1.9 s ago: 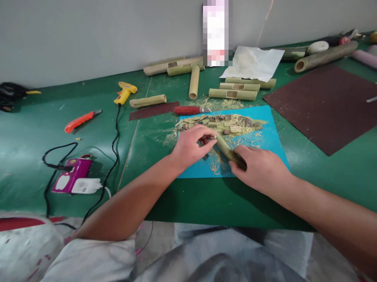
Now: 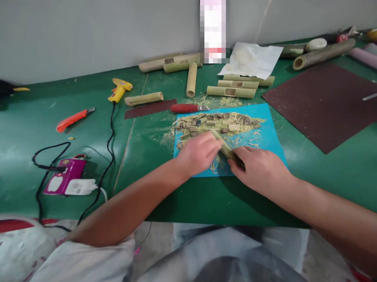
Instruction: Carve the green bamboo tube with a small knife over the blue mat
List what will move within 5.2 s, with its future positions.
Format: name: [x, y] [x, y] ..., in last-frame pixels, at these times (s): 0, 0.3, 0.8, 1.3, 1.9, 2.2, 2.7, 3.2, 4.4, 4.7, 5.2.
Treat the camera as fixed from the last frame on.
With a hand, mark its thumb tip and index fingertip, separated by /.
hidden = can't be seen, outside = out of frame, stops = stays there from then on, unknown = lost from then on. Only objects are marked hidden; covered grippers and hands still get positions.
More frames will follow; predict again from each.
left hand: [223, 148]/[223, 150] [224, 151]/[224, 153] [218, 142]/[221, 140] [223, 150]/[224, 152] [223, 148]/[222, 152] [223, 148]/[223, 149] [221, 147]/[222, 147] [218, 142]/[219, 142] [223, 152]/[223, 153] [221, 146]/[221, 147] [221, 148]/[222, 149]

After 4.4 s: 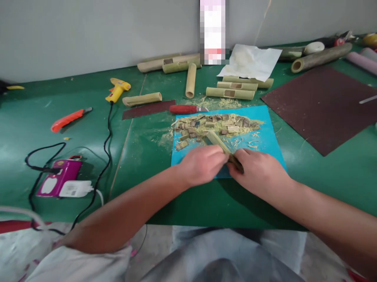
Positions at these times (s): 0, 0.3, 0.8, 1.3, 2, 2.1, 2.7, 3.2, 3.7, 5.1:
left hand: [223, 152]/[223, 154] [220, 147]/[220, 147] [221, 148]/[222, 149] [222, 150]/[222, 151] [218, 142]/[218, 144] [221, 148]/[222, 149] [217, 143]/[219, 144] [210, 134]/[213, 133] [221, 146]/[224, 146] [214, 135]/[217, 133]

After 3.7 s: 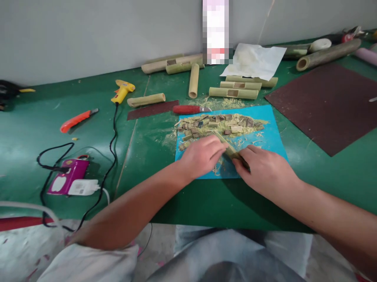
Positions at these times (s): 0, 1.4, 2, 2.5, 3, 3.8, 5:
left hand: [224, 147]/[227, 146] [217, 136]/[220, 134] [222, 142]/[222, 142] [222, 140]/[223, 140] [223, 142]/[223, 143] [220, 139]/[221, 140] [223, 142]/[222, 144]

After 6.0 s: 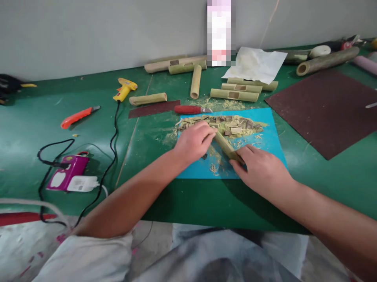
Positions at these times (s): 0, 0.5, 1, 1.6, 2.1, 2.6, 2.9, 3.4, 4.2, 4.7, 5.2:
left hand: [220, 140]/[220, 141] [222, 144]/[223, 144] [223, 145]/[224, 147] [219, 140]/[221, 140] [216, 139]/[218, 139] [216, 136]/[219, 134] [214, 133]/[216, 132] [224, 149]/[224, 150] [215, 138]/[218, 136] [224, 145]/[224, 146] [223, 146]/[223, 147]

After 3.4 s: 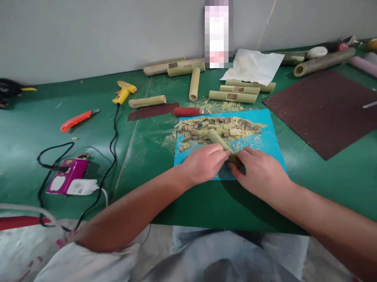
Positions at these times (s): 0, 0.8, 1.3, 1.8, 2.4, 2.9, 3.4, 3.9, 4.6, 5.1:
small dark blade: [206, 141] [208, 144] hidden hidden [201, 135] [202, 136] [203, 138] [204, 140] hidden hidden
left hand: [223, 149]/[223, 150] [214, 138]/[217, 136] [223, 145]/[223, 146] [222, 145]/[222, 147] [209, 130]/[212, 130] [222, 147]/[225, 147] [217, 139]/[220, 139] [218, 141]/[220, 140] [223, 148]/[224, 148] unknown

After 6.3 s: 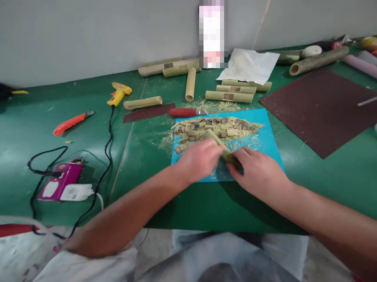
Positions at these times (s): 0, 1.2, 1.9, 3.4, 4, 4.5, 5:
small dark blade: hidden hidden [200, 134] [203, 143] [199, 142] [201, 142] [204, 145]
left hand: [220, 150]/[222, 152] [218, 144]/[220, 145] [207, 134]/[210, 134] [212, 142]/[216, 139] [209, 140]/[213, 138] [209, 138]/[213, 139] [213, 142]/[213, 139]

